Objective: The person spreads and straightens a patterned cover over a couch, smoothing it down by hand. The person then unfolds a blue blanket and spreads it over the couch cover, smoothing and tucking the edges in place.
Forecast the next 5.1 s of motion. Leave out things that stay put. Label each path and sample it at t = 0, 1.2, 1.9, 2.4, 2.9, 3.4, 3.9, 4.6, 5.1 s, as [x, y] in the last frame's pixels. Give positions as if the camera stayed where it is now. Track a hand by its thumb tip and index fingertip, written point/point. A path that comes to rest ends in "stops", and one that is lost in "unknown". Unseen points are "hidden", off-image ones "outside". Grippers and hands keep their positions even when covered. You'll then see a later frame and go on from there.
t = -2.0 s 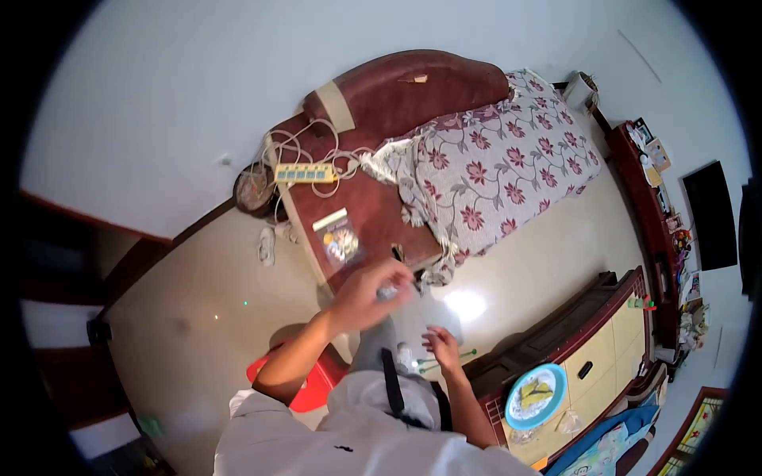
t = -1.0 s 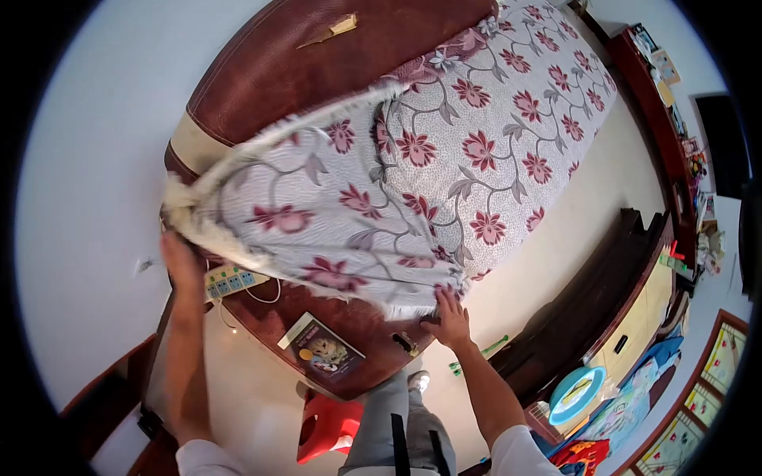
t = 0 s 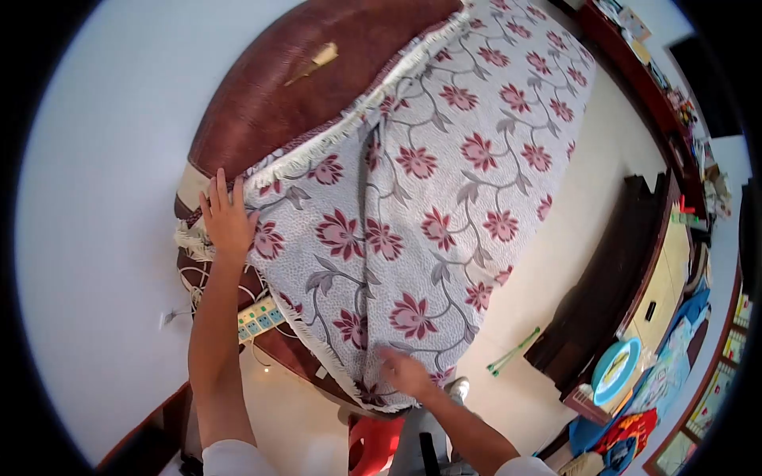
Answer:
floral fringed couch cover: [429, 202] [307, 148] [337, 133] [312, 118] [326, 127] [321, 112] [389, 18] [397, 13] [385, 17]
left hand: [250, 207]/[244, 183] [209, 115]/[190, 134] [188, 125]/[172, 134] [184, 133]/[167, 139] [195, 136]/[186, 137] [196, 125]/[188, 127] [263, 34]/[251, 38] [266, 32]/[253, 33] [294, 6]/[285, 1]
right hand: [384, 370]/[383, 357] [402, 398]/[405, 390] [329, 36]/[327, 45] [246, 45]/[249, 24] [253, 54]/[253, 34] [253, 49]/[253, 35] [273, 35]/[262, 29] outside outside

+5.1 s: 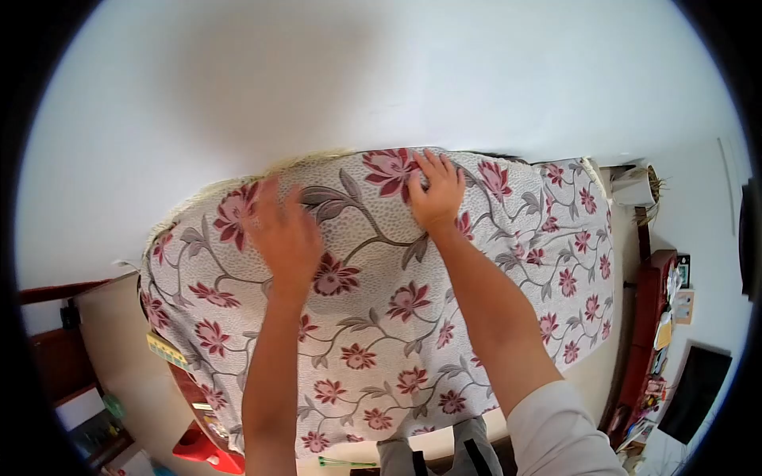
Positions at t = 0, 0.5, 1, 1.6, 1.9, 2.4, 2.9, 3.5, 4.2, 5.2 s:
floral fringed couch cover: [393, 297] [485, 260] [494, 251] [512, 251] [497, 258] [479, 261] [513, 278] [552, 252] [576, 216] [574, 209]
left hand: [309, 206]/[305, 186] [419, 164]/[411, 153] [420, 165]/[413, 151] [421, 166]/[417, 149] [423, 166]/[418, 154] [483, 192]/[478, 173] [457, 193]/[462, 180] [541, 178]/[534, 164] [543, 176]/[534, 160] [546, 174]/[534, 159]
right hand: [414, 173]/[417, 154] [508, 192]/[511, 175] [521, 164]/[530, 154] [521, 189]/[535, 172] [482, 192]/[508, 178] [477, 193]/[506, 179] [558, 253]/[551, 228] [600, 234]/[600, 229] [616, 168]/[618, 169] [594, 160]/[594, 153]

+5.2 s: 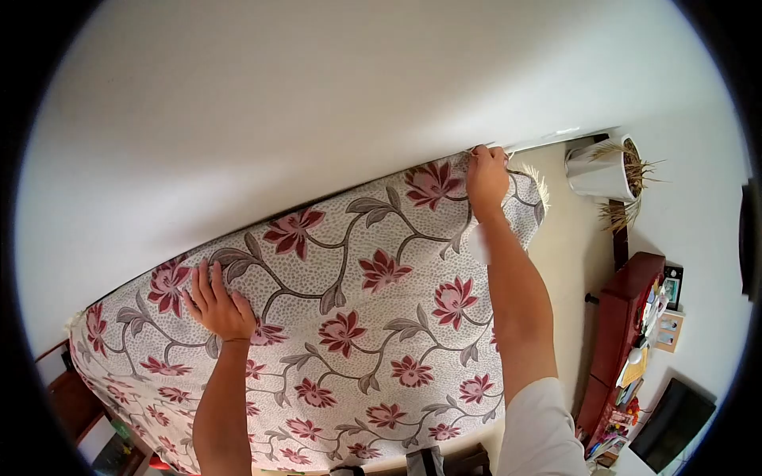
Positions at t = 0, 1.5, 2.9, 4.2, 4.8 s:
floral fringed couch cover: [316, 333] [283, 360] [304, 364] [308, 376] [305, 376]
left hand: [233, 288]/[216, 263] [231, 293]/[215, 268] [315, 293]/[293, 268] [376, 451]/[373, 454] [394, 455]/[397, 456]
right hand: [469, 166]/[473, 150] [410, 288]/[446, 270] [412, 315]/[472, 297] [526, 396]/[517, 395] [534, 395]/[530, 397]

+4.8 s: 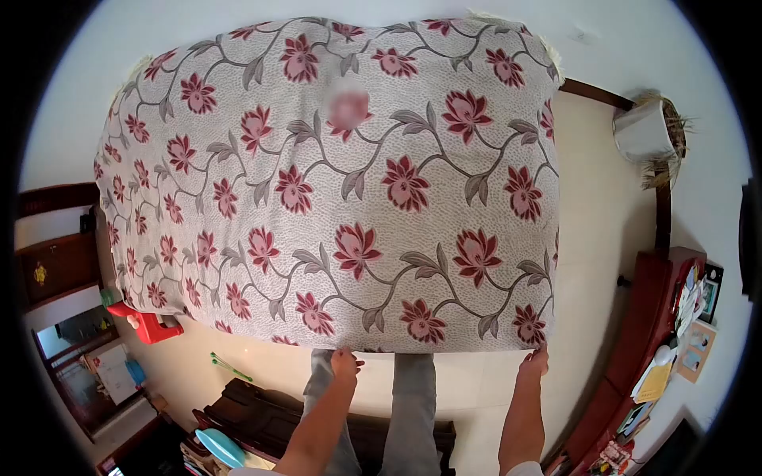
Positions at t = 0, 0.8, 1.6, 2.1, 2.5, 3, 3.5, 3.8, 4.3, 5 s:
floral fringed couch cover: [298, 184] [217, 213] [226, 201] [157, 187] [144, 178] [131, 173] [130, 175] [134, 172] [127, 162] [144, 159]
left hand: [346, 348]/[349, 351] [218, 259]/[198, 251] [219, 209]/[195, 229] [208, 213]/[223, 223] [177, 207]/[193, 209] [149, 176]/[163, 175] [157, 180]/[164, 177] [163, 173]/[165, 168] [147, 161]/[154, 155] [186, 174]/[198, 179]
right hand: [544, 341]/[539, 344] [267, 262]/[305, 236] [270, 257]/[313, 230] [115, 117]/[111, 102] [117, 116]/[112, 98] stops

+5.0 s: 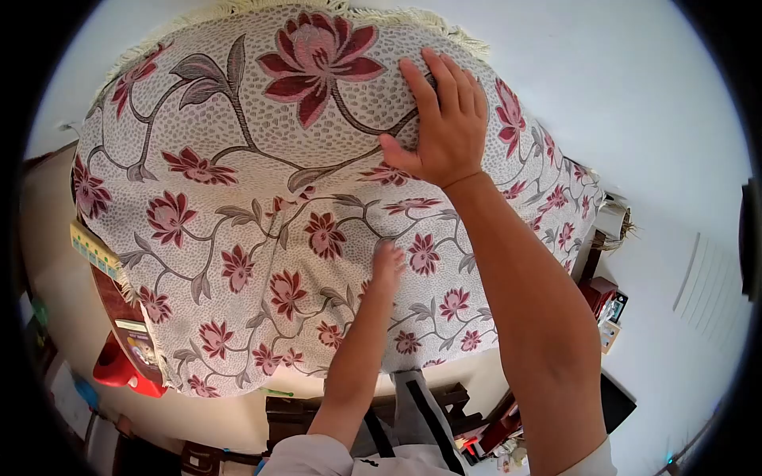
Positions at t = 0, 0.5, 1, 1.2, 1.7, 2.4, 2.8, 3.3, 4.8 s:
floral fringed couch cover: [375, 232] [399, 226] [425, 229] [425, 231] [397, 228] [352, 261] [328, 266] [317, 239] [254, 294]
left hand: [386, 237]/[391, 240] [437, 204]/[448, 210] [440, 202]/[449, 201] [437, 205]/[442, 204] [441, 210]/[447, 209] [214, 285]/[189, 278] [207, 313]/[160, 288] [205, 327]/[164, 284] [131, 307]/[135, 303]
right hand: [382, 133]/[406, 66] [392, 135]/[419, 66] [401, 142]/[431, 72] [400, 142]/[429, 73] [394, 135]/[420, 69] [388, 129]/[400, 69] [385, 127]/[387, 70] [376, 130]/[385, 65] [169, 369]/[186, 334]

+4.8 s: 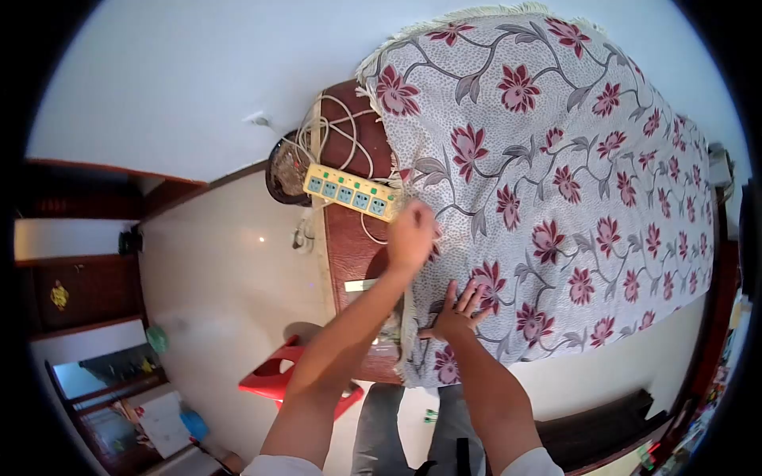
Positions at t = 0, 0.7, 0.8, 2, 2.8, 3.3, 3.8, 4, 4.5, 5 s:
floral fringed couch cover: [554, 196] [547, 193] [545, 191] [492, 220] [515, 222] [512, 223] [512, 223] [516, 226] [536, 253] [547, 284]
dark illustrated book: [379, 312] [379, 312] [379, 312] [379, 312] [354, 317] [305, 293] [414, 312] stops
left hand: [428, 212]/[428, 215] [337, 97]/[342, 99] [326, 94]/[332, 98] [372, 255]/[387, 251] [342, 289]/[347, 275] [295, 250]/[296, 258] [365, 283]/[384, 267] [354, 287]/[383, 272] [335, 266]/[348, 258] [380, 377]/[386, 375]
right hand: [419, 335]/[458, 283] [419, 334]/[460, 284] [420, 334]/[460, 284] [397, 366]/[412, 363] [365, 350]/[372, 359] [292, 324]/[300, 320] [391, 350]/[403, 350] [396, 369]/[426, 376] [369, 374]/[392, 380] [411, 388]/[401, 382]

